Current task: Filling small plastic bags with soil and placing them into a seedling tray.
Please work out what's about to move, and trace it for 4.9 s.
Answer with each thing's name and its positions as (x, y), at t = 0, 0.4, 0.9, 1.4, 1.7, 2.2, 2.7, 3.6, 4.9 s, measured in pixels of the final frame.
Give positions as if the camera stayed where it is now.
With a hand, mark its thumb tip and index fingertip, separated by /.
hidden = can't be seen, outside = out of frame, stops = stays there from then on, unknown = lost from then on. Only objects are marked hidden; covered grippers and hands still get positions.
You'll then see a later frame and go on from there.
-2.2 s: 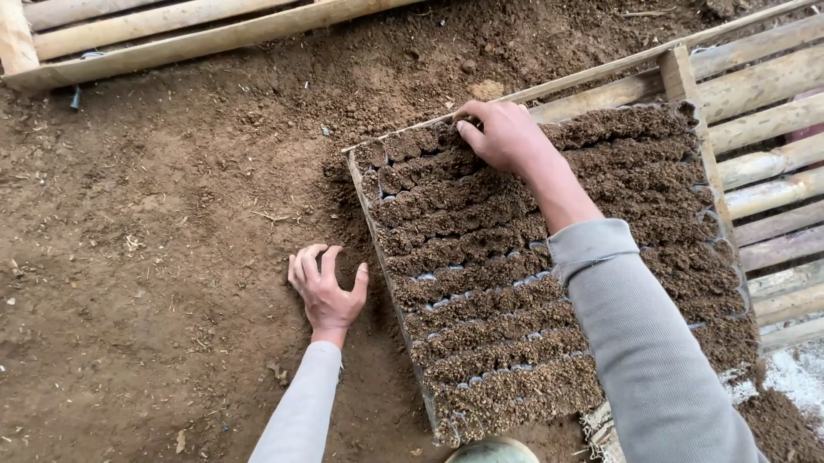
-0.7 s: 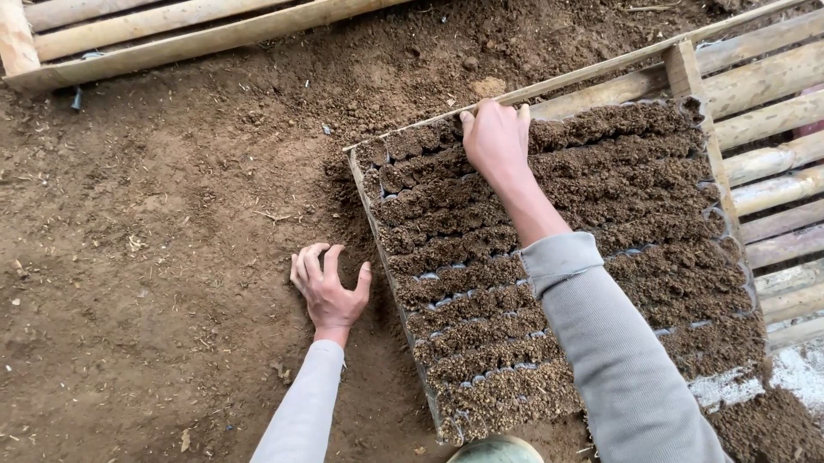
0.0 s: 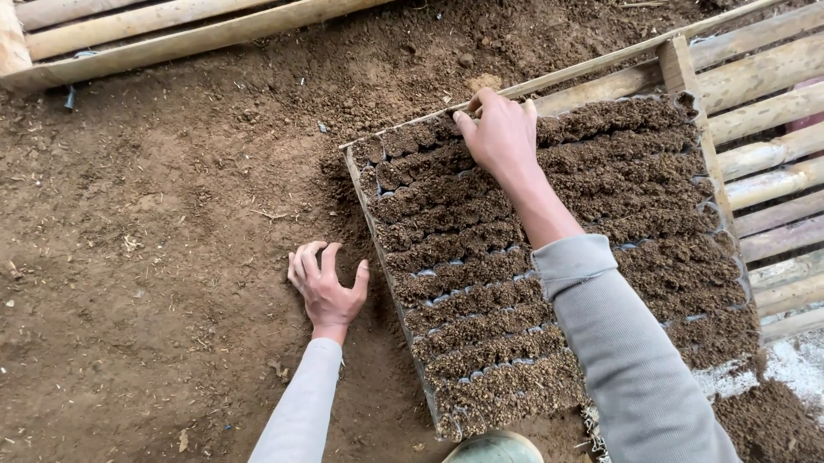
left hand: (363, 262)/(339, 247) (361, 261)/(338, 248) (314, 243)/(321, 258) (633, 346)/(665, 329) outside outside outside outside outside
right hand: (456, 115)/(469, 112) (483, 110)/(492, 95) outside outside outside outside outside outside outside

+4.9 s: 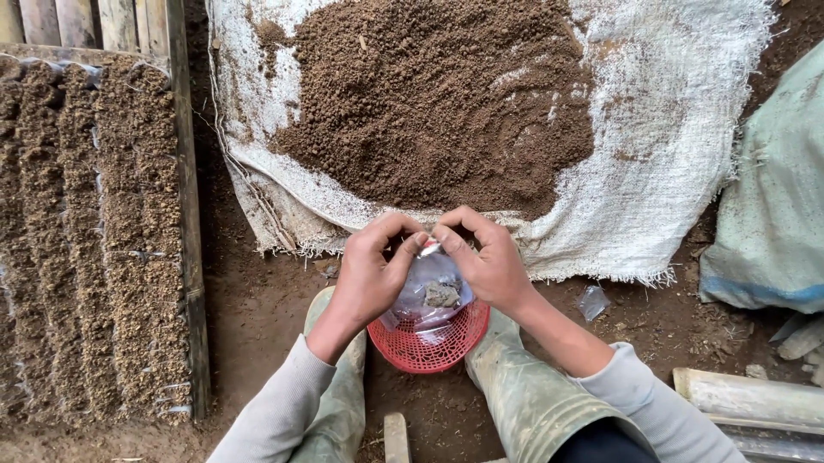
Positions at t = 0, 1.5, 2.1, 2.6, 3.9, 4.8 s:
small clear plastic seedling bag: (430, 255) (426, 252) (433, 252) (436, 253) (434, 259) (443, 267)
left hand: (424, 233)/(431, 237) (423, 227)/(424, 234) (429, 228)/(429, 238) (433, 236)/(434, 242) (424, 243)/(424, 241) (441, 276)/(435, 275)
right hand: (433, 222)/(426, 234) (428, 218)/(422, 226) (431, 221)/(423, 219) (430, 221)/(431, 231) (440, 251)/(447, 258) (447, 255)/(449, 260)

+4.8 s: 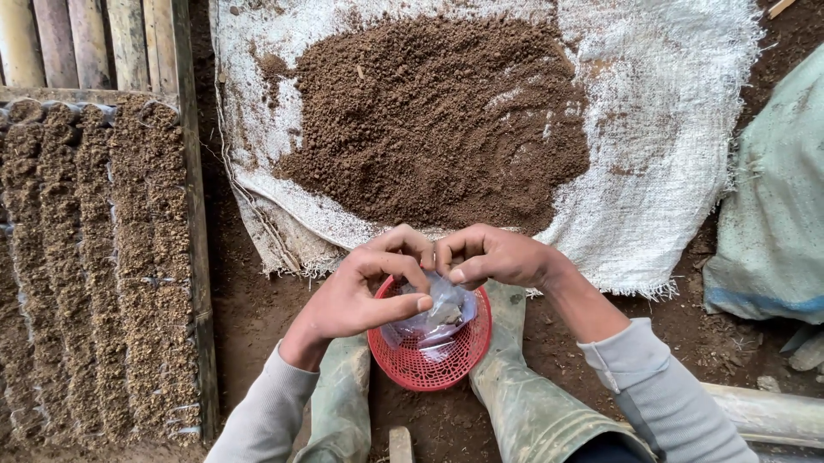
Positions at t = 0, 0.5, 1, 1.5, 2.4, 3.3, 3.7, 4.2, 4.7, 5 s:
small clear plastic seedling bag: (439, 291) (453, 289) (450, 250) (436, 217) (389, 186) (436, 182) (429, 183) (417, 172) (409, 172) (406, 172)
left hand: (436, 302)/(431, 300) (446, 311)/(453, 306) (429, 309)/(451, 263) (413, 280)/(432, 232) (390, 245)/(394, 204) (437, 221)/(443, 194) (433, 218)/(444, 192) (418, 221)/(427, 185) (410, 226)/(415, 188) (407, 226)/(413, 187)
right hand: (444, 279)/(446, 283) (451, 268)/(447, 276) (467, 231)/(443, 244) (442, 206)/(444, 224) (390, 193)/(383, 160) (453, 120)/(441, 127) (476, 108)/(449, 154) (449, 181)/(430, 155) (431, 187)/(420, 161) (431, 186)/(438, 135)

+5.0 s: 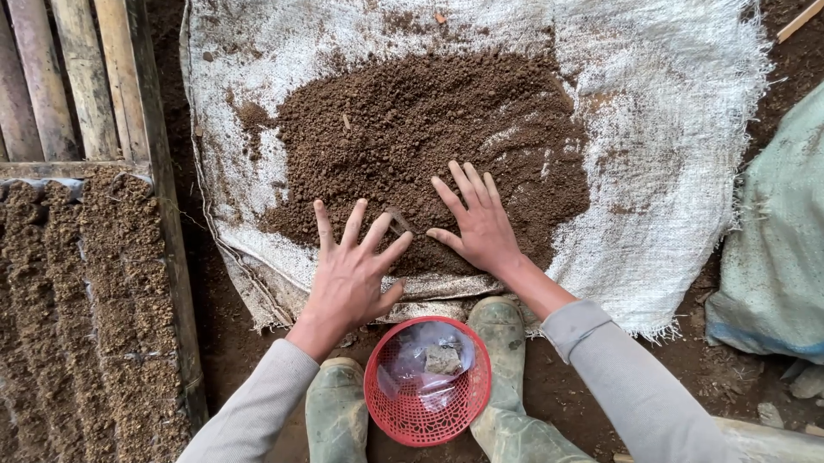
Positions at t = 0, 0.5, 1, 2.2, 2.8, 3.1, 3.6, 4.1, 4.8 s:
small clear plastic seedling bag: (398, 225) (398, 226) (405, 228) (415, 236) (417, 224) (404, 240) (398, 252) (389, 252) (390, 253)
left hand: (401, 283)/(406, 239) (401, 282)/(408, 238) (399, 278)/(416, 236) (400, 286)/(420, 247) (412, 265)/(407, 227) (411, 261)/(418, 209) (413, 265)/(418, 243) (411, 253)/(406, 240) (414, 256)/(409, 240)
right hand: (424, 231)/(430, 178) (443, 228)/(443, 219) (456, 179)/(446, 201) (418, 240)/(408, 203) (425, 221)/(434, 224) (411, 232)/(419, 240) (398, 253)/(391, 209) (414, 226)/(424, 176) (455, 240)/(450, 212)

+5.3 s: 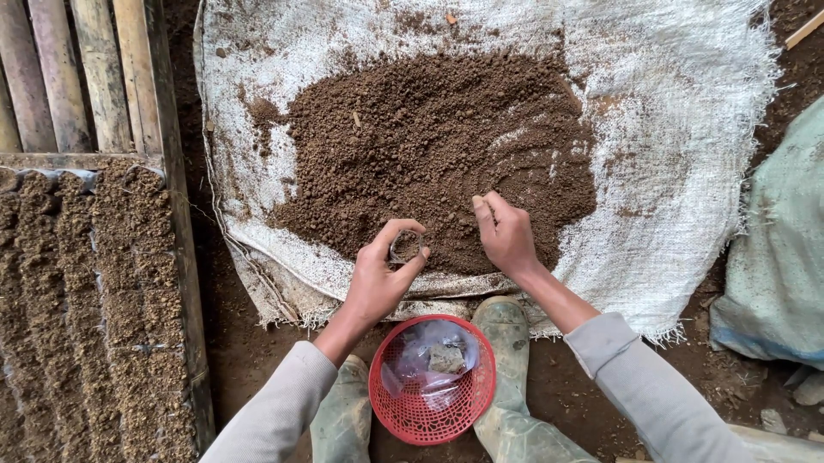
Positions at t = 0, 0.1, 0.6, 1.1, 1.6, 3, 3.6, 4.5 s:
right hand: (476, 202)/(476, 224) (483, 185)/(475, 220) (448, 186)/(437, 211) (439, 203)/(437, 244) (440, 228)/(420, 189) (469, 232)/(483, 186) (486, 229)/(496, 243) (425, 227)/(394, 232)

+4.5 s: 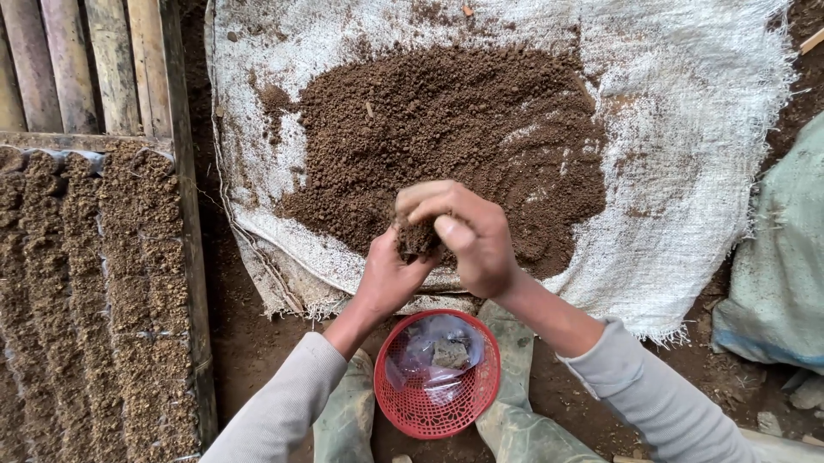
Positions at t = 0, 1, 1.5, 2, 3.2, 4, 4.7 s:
small clear plastic seedling bag: (415, 239) (415, 262) (356, 304) (159, 310) outside outside outside
left hand: (443, 252)/(438, 235) (436, 278)/(439, 253) (383, 311)/(381, 251) (184, 335)/(167, 266) outside outside outside
right hand: (442, 221)/(409, 226) (424, 251)/(405, 233) (346, 311)/(338, 292) (165, 297)/(164, 286) outside outside outside

